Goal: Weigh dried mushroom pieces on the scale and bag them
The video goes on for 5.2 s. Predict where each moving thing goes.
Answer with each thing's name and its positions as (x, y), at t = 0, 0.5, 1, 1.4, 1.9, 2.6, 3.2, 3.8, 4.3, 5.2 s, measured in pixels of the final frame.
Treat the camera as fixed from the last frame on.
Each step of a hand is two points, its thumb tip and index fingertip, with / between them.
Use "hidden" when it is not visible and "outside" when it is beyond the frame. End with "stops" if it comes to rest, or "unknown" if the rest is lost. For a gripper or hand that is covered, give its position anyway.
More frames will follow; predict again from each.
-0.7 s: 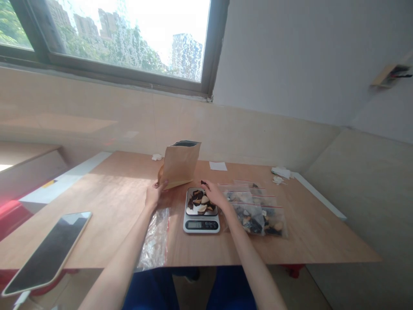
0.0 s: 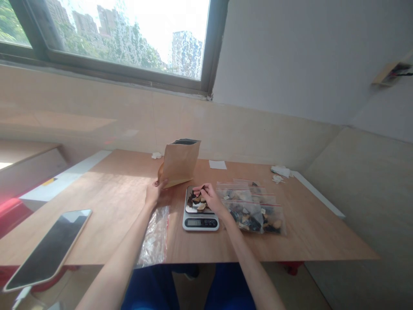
left hand: (168, 180)/(166, 179) (168, 180)/(166, 179) (168, 180)/(166, 179) (168, 180)/(166, 179) (168, 180)/(166, 179) (169, 180)/(167, 177) (169, 179)/(167, 178) (166, 181)/(164, 176) (151, 181)/(150, 175) (167, 225)/(162, 231)
right hand: (199, 188)/(202, 189) (196, 193)/(198, 192) (200, 190)/(200, 189) (192, 197)/(189, 198) (199, 191)/(195, 191) (206, 194)/(204, 194) (212, 210)/(211, 214) (214, 211)/(209, 209) (223, 224)/(215, 221) (230, 216)/(226, 209)

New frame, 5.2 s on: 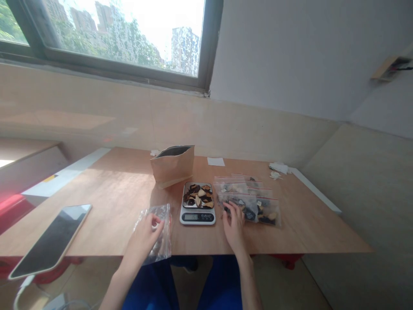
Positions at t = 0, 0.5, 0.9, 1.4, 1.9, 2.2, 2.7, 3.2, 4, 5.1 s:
clear zip bag: (157, 231) (168, 220) (178, 218) (170, 205) (176, 212) (181, 210) (184, 202) (181, 200) (176, 198) hidden
dried mushroom pieces: (199, 196) (199, 196) (199, 196) (199, 196) (199, 196) (200, 193) (198, 187) (183, 190) (175, 193) (195, 191)
left hand: (164, 219)/(160, 224) (176, 219)/(173, 229) (165, 212)/(163, 226) (169, 190)/(162, 201) (172, 197)/(167, 209) (178, 198)/(174, 210) (183, 190)/(178, 201) (176, 190)/(178, 199) (169, 193)/(170, 202) unknown
right hand: (226, 211)/(223, 204) (186, 222)/(185, 225) (194, 210)/(194, 224) (208, 201)/(210, 190) (205, 196)/(208, 192) (208, 194)/(209, 192) (198, 181)/(200, 183) (188, 191)/(187, 182) (187, 190)/(185, 182) (199, 197)/(198, 195)

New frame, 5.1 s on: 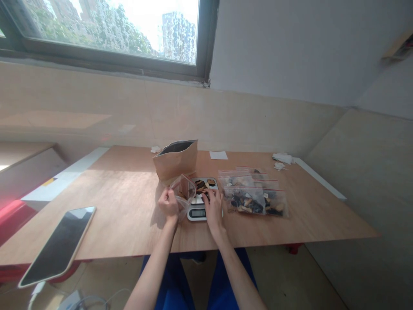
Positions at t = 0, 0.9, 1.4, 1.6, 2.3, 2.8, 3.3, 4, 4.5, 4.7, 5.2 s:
clear zip bag: hidden (181, 195) (182, 195) (182, 194) (181, 195) (180, 197) (181, 194) (182, 194) (180, 194) (179, 194) (198, 210)
dried mushroom pieces: (203, 189) (196, 189) (182, 195) (181, 195) (183, 194) (181, 195) (183, 195) (184, 194) (181, 192) (181, 193) (200, 213)
right hand: (205, 193)/(203, 190) (195, 189)/(196, 178) (197, 189)/(195, 186) (200, 187)/(198, 184) (187, 186)/(186, 188) (178, 181)/(177, 177) (201, 191)/(204, 181) (201, 181)/(197, 178) (197, 186)/(193, 183) (188, 206)/(193, 193) (214, 201)/(208, 203)

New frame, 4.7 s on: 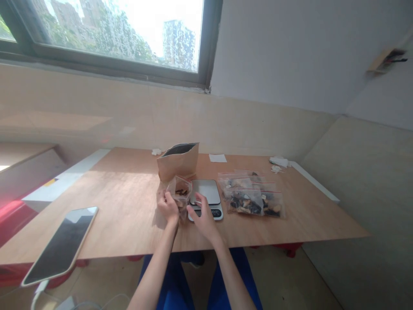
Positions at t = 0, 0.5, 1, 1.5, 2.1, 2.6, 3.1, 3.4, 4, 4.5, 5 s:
clear zip bag: (179, 195) (199, 210) (205, 217) (209, 219) (209, 222) (209, 222) (210, 222) (210, 221) (211, 222) (211, 224) (212, 225)
dried mushroom pieces: (181, 195) (201, 213) (206, 222) (209, 223) (208, 226) (209, 226) (210, 227) (210, 225) (211, 226) stops
left hand: (166, 192)/(171, 193) (176, 205)/(174, 201) (185, 204)/(188, 206) (192, 205)/(193, 206) (191, 206)/(191, 211) (196, 209)/(196, 210) (198, 211)/(197, 212) (198, 209)/(197, 211) (201, 210)/(200, 209) (201, 209)/(200, 208) (205, 213)/(205, 213)
right hand: (189, 207)/(193, 194) (215, 201)/(209, 203) (229, 202)/(225, 203) (232, 205)/(226, 207) (230, 206)/(225, 208) (225, 207)/(221, 207) (228, 207)/(223, 207) (228, 207)/(223, 205) (223, 208)/(221, 206) (224, 210)/(222, 208) (220, 211)/(218, 209)

